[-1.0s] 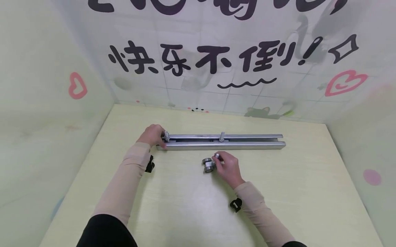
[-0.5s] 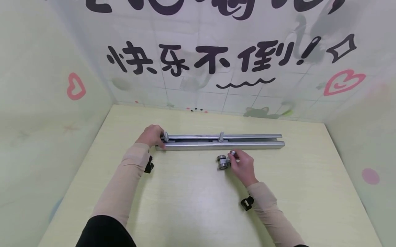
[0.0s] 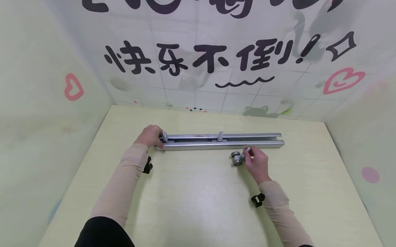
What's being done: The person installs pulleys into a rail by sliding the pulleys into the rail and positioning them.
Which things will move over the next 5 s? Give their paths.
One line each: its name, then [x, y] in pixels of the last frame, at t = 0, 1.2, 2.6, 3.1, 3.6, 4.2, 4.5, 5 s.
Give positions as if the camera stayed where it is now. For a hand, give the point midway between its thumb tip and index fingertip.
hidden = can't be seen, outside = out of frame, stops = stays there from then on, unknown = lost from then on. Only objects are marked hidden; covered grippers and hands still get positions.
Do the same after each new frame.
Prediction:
metal pulley with bolt: [239, 158] [273, 154] [293, 145] [290, 140] [286, 139] [283, 138] [281, 138] [279, 138]
right hand: [240, 149] [276, 146] [298, 137] [293, 131] [289, 131] [283, 130] [281, 130] [279, 130]

